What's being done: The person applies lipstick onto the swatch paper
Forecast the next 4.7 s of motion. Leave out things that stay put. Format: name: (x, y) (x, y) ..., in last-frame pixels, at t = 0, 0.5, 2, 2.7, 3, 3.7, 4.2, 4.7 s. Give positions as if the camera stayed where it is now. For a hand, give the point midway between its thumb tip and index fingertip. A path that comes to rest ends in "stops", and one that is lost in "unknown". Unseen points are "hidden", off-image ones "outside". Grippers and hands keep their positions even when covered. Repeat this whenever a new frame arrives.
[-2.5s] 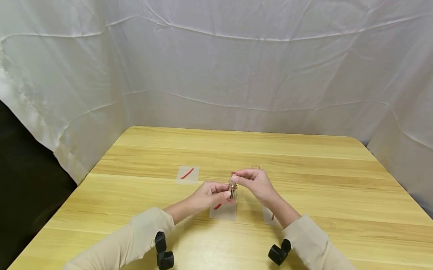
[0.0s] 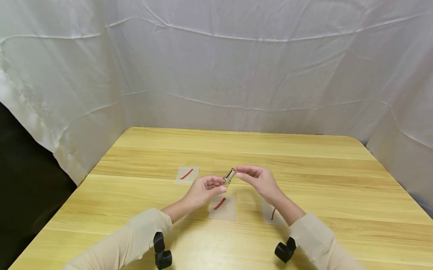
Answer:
silver lipstick tube: (227, 179) (218, 172) (216, 172) (218, 173) (218, 173) (219, 171) (221, 172) (224, 177)
left hand: (227, 186) (217, 179) (213, 177) (214, 178) (215, 178) (215, 175) (217, 175) (221, 180)
right hand: (238, 171) (256, 157) (257, 172) (255, 174) (255, 174) (254, 173) (251, 174) (248, 178)

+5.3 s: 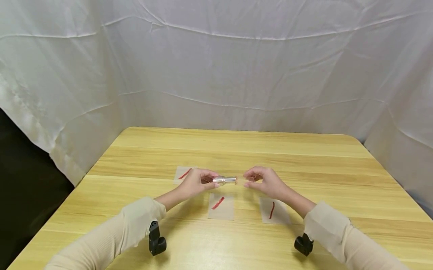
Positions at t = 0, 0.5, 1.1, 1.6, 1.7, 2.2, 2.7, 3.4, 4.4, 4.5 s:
silver lipstick tube: (225, 180) (227, 182) (228, 182) (229, 183) (229, 182) (229, 183) (229, 184) (230, 174) (235, 167) (234, 168)
clear lipstick cap: (244, 180) (239, 182) (238, 182) (237, 182) (237, 182) (236, 183) (235, 182) (237, 172) (237, 163) (236, 164)
left hand: (220, 182) (223, 184) (223, 184) (225, 185) (225, 185) (225, 184) (226, 188) (226, 179) (235, 174) (235, 174)
right hand: (246, 181) (242, 183) (239, 184) (239, 184) (239, 184) (236, 184) (238, 180) (241, 167) (237, 156) (237, 156)

